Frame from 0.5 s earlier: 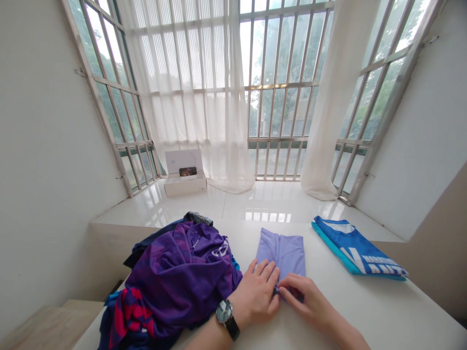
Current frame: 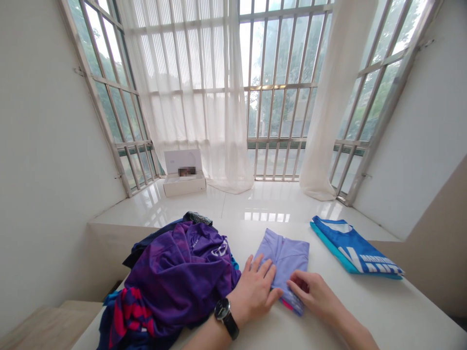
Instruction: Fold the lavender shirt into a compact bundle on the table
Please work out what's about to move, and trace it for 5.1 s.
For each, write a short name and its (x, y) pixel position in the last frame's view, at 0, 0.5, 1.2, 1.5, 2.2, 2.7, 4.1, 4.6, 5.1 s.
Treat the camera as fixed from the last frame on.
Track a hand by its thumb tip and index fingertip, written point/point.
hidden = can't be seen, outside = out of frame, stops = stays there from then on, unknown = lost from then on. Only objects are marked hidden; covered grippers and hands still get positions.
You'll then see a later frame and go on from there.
lavender shirt: (283, 266) (290, 276) (282, 281) (283, 281) (280, 279) (285, 279) (283, 285) (285, 287) (288, 291)
left hand: (283, 293)/(279, 268) (280, 286)/(277, 270) (272, 291)/(278, 269) (272, 291)/(279, 272) (275, 286)/(274, 271) (276, 276)/(273, 257) (265, 283)/(255, 280) (270, 287)/(262, 280) (266, 278)/(259, 287)
right hand: (286, 280)/(293, 292) (285, 300)/(278, 303) (290, 271)/(291, 277) (290, 272)/(290, 279) (290, 275)/(289, 277) (293, 280)/(291, 266) (295, 300)/(299, 294) (301, 302)/(301, 296) (303, 294)/(320, 317)

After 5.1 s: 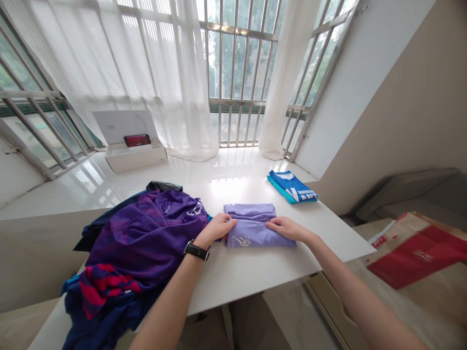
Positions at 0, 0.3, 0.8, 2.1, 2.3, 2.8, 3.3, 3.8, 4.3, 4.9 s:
left hand: (238, 221)/(233, 228) (235, 220)/(232, 228) (234, 225)/(233, 223) (250, 227)/(244, 215) (250, 227)/(243, 218) (250, 226)/(242, 218) (248, 226)/(243, 216) stops
right hand: (265, 222)/(274, 233) (264, 222)/(276, 233) (266, 224)/(274, 232) (265, 218)/(257, 211) (269, 216)/(259, 211) (265, 215)/(259, 212) (268, 213)/(263, 209) (271, 215)/(264, 210) (274, 214)/(269, 216) (270, 216)/(264, 213)

